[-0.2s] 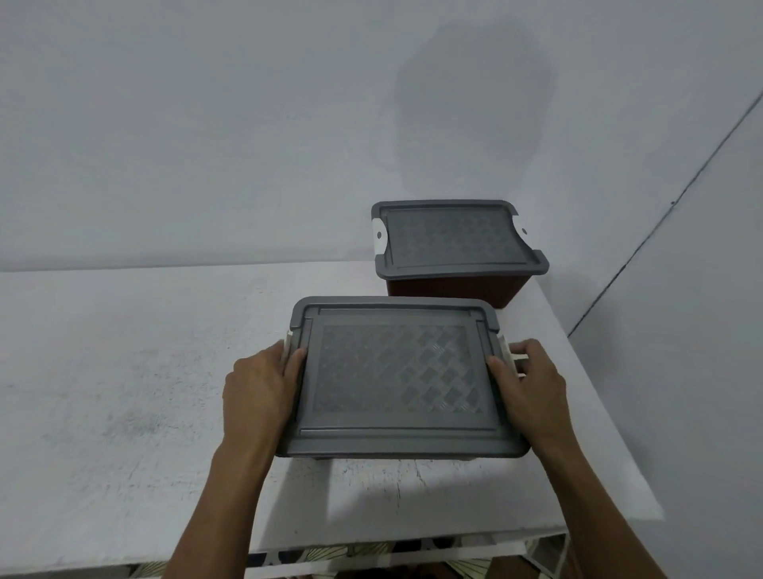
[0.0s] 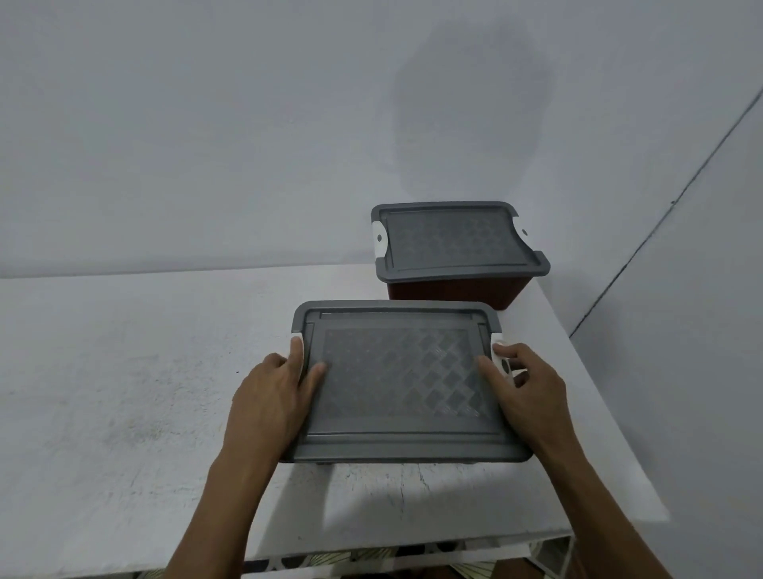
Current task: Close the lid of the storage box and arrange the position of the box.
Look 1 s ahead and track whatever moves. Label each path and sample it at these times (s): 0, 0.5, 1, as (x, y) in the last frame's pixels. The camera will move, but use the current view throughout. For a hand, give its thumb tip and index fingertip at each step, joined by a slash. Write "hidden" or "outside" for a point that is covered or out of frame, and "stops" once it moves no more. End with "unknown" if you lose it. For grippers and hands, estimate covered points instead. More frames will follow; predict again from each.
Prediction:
storage box with gray lid: (402, 381) (399, 381) (430, 375)
left hand: (318, 356)/(295, 331) (297, 363)/(305, 335) (331, 362)/(324, 333)
right hand: (483, 359)/(493, 351) (479, 366)/(491, 349) (505, 347)/(519, 319)

